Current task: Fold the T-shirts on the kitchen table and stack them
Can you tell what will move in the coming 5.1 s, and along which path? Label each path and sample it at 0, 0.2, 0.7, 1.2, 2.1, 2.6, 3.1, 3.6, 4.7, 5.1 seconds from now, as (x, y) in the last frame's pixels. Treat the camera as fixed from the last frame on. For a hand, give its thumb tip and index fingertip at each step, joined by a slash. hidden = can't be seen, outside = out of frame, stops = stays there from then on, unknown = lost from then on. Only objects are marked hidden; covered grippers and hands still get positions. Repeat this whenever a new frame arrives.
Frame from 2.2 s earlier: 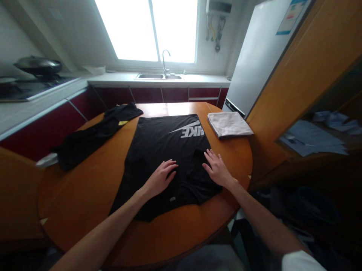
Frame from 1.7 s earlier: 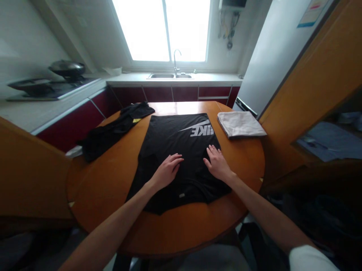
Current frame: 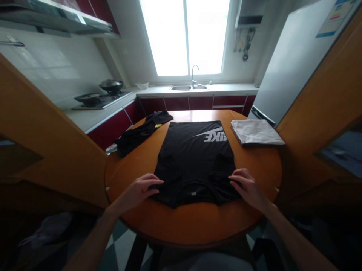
left hand: (158, 189)/(164, 182) (151, 200)/(157, 196) (145, 196)/(150, 194) (146, 195)/(150, 196) (157, 155)/(157, 156) (161, 154)/(161, 155) (175, 171)/(174, 160) (187, 161)/(185, 151) (197, 169)/(196, 157) (198, 169)/(197, 158)
right hand: (233, 181)/(228, 178) (238, 199)/(233, 195) (240, 197)/(235, 197) (241, 196)/(237, 198) (226, 148)/(227, 151) (223, 147)/(223, 149) (216, 162)/(217, 154) (208, 155)/(211, 147) (202, 160)/(203, 151) (201, 162)/(202, 153)

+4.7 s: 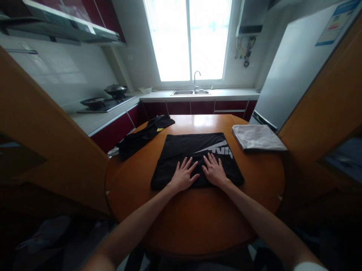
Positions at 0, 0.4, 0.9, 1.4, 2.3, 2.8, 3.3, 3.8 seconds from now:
black Nike T-shirt: (197, 157) (197, 157) (196, 161) (197, 161) (195, 172) (195, 183) stops
left hand: (199, 174)/(197, 162) (199, 175)/(198, 163) (165, 177)/(164, 167) (151, 193)/(156, 186) (133, 196)/(137, 194) (154, 166)/(155, 166) (158, 161)/(159, 161) (195, 171)/(193, 161)
right hand: (204, 165)/(205, 156) (202, 167)/(204, 158) (229, 169)/(227, 161) (238, 185)/(234, 180) (255, 185)/(252, 185) (229, 157)/(228, 158) (226, 155)/(225, 154) (199, 169)/(201, 158)

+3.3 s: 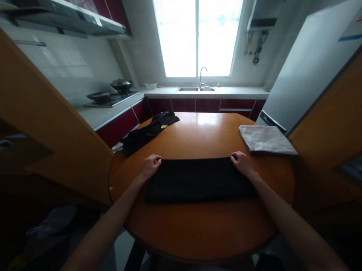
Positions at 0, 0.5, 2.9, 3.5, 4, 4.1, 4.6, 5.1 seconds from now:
black Nike T-shirt: (200, 179) (200, 182) (189, 178) (211, 185) (215, 181) (219, 177) (226, 176) (220, 179)
left hand: (161, 159)/(162, 158) (198, 171)/(197, 160) unknown
right hand: (231, 156)/(230, 155) (203, 169)/(205, 158) (214, 165)/(214, 157) (203, 168)/(198, 169) (223, 166)/(219, 164) (228, 164)/(225, 156) (240, 167)/(237, 160) (227, 163)/(229, 154)

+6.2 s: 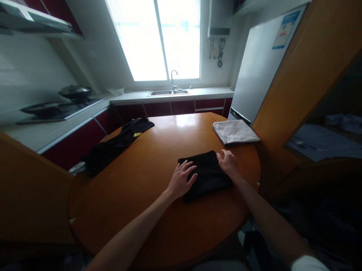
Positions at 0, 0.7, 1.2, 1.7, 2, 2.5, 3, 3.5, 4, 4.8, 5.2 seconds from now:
black Nike T-shirt: (206, 175) (205, 174) (219, 144) (231, 120) (231, 122) (234, 131) (231, 133) (238, 131) stops
black T-shirt with yellow and white print: (115, 146) (115, 146) (115, 146) (115, 146) (115, 146) (115, 146) (115, 146) (115, 146) (115, 146) (135, 148) (147, 152)
left hand: (197, 175)/(198, 168) (194, 172)/(196, 171) (183, 163)/(187, 167) (183, 162)/(186, 167) (183, 163)/(186, 168) (183, 164)/(186, 169) (183, 164)/(187, 168) (185, 164)/(189, 169) (172, 162)/(173, 158) (168, 169)/(169, 163) (122, 163)/(121, 158)
right hand: (216, 155)/(219, 151) (213, 162)/(214, 163) unknown

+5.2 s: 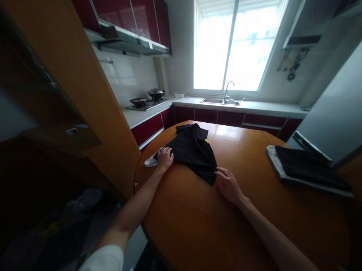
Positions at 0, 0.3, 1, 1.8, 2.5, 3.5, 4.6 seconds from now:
black T-shirt with yellow and white print: (191, 151) (193, 153) (242, 186) (256, 199) (251, 197) (253, 208) (259, 204)
crumpled white T-shirt: (150, 162) (150, 162) (174, 156) (166, 144) stops
left hand: (174, 153)/(174, 149) (169, 150)/(168, 145) (198, 157)/(201, 153) (190, 136)/(188, 134) (209, 147)/(212, 146) (188, 182)/(194, 180) (229, 145)/(230, 140)
right hand: (218, 179)/(214, 172) (220, 177)/(219, 171) (270, 187)/(268, 181) (256, 170)/(253, 171) (247, 151)/(248, 153) (287, 157)/(285, 155) (209, 178)/(215, 179)

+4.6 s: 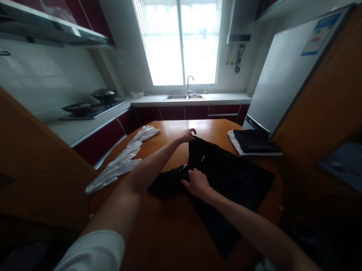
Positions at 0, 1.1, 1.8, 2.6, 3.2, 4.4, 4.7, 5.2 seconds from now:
black T-shirt with yellow and white print: (229, 184) (215, 192) (212, 194) (205, 172) (190, 110) (190, 159) (190, 159) (191, 164)
left hand: (195, 140)/(196, 136) (168, 135)/(168, 141) (158, 174)/(163, 166) (160, 132)/(158, 131) (146, 103)/(150, 101) (166, 187)/(168, 177) (172, 184)/(177, 181) (172, 186)/(174, 175)
right hand: (181, 179)/(188, 177) (216, 146)/(215, 146) (211, 161)/(209, 161) (223, 134)/(222, 132) (224, 99)/(222, 99) (215, 176)/(213, 172) (210, 182)/(209, 187) (215, 178)/(215, 166)

